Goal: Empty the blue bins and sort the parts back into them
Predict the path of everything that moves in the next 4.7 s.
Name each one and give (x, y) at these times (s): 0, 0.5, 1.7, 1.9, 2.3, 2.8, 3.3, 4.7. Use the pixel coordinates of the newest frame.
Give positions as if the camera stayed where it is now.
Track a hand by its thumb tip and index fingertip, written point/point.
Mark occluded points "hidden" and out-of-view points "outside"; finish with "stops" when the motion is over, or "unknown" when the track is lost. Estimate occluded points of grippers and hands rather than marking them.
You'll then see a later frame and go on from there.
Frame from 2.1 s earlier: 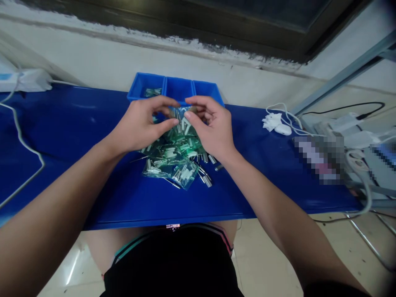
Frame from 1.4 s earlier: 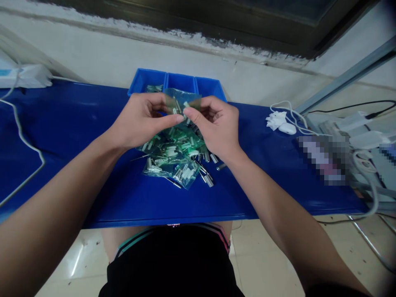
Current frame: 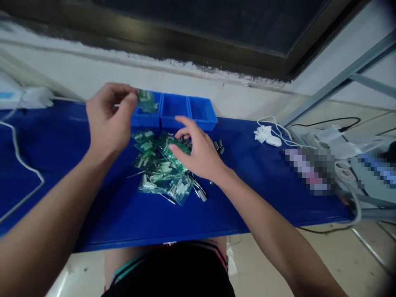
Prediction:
green plastic bag of small parts: (145, 101) (148, 108) (148, 108) (148, 108) (148, 108) hidden hidden hidden
green plastic bag of small parts: hidden hidden (160, 149) (163, 146) (170, 141) (174, 121) hidden (148, 110)
left hand: (137, 93)/(136, 95) (142, 107)/(135, 97) (167, 134)/(148, 148) unknown
right hand: (171, 144)/(169, 119) (167, 155)/(166, 146) (168, 152)/(164, 143) (173, 141)/(161, 138) (176, 128)/(172, 120) (178, 125)/(173, 123) (159, 163)/(159, 143) (175, 146)/(162, 149)

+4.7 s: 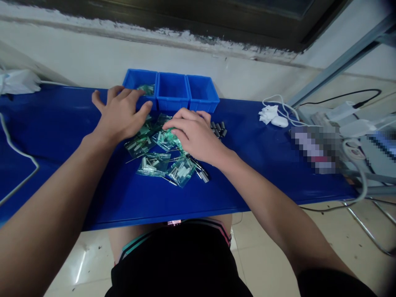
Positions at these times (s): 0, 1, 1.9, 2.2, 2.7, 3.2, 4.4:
green plastic bag of small parts: (171, 137) (177, 116) (131, 89) (134, 90) (139, 91) (145, 92) (143, 88)
left hand: (154, 105)/(148, 95) (186, 120)/(175, 120) (132, 95)/(126, 80) (145, 106)/(134, 87) (152, 104)/(136, 72) (150, 97)/(149, 88) (164, 113)/(167, 109)
right hand: (176, 128)/(163, 132) (186, 100)/(175, 100) (166, 148)/(162, 137) (170, 148)/(163, 139) (174, 141)/(160, 140) (174, 144)/(165, 142) (179, 149)/(168, 147)

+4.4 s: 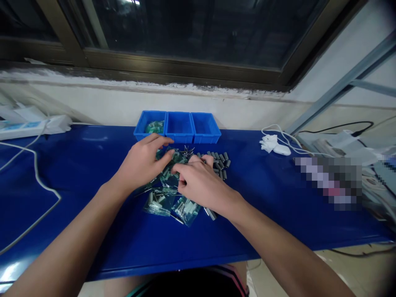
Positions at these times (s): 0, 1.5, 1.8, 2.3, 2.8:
green plastic bag of small parts: (168, 165) (172, 164) (172, 167) (167, 157) (162, 152)
small metal screw: hidden (214, 136) (204, 134) (208, 131) (208, 131)
left hand: (172, 150)/(174, 144) (179, 172)/(164, 163) (179, 180)/(166, 169) (173, 155)/(164, 150) (171, 149)/(166, 132)
right hand: (185, 181)/(174, 179) (216, 125)/(223, 137) (202, 135)/(206, 144) outside (185, 260)/(192, 258)

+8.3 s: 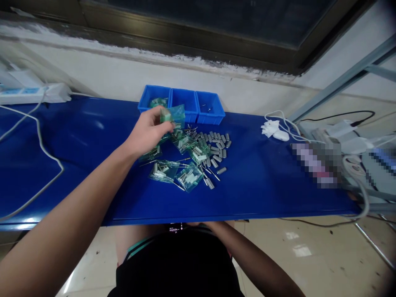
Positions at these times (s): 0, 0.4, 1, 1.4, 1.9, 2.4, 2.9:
green plastic bag of small parts: (173, 117) (179, 120) (184, 121) (170, 100) (162, 100) stops
left hand: (174, 125)/(167, 126) (180, 127)/(174, 127) (188, 130)/(182, 125) (169, 109)/(168, 100) (165, 123)/(161, 108) (169, 121)/(173, 125) (179, 126)/(175, 124)

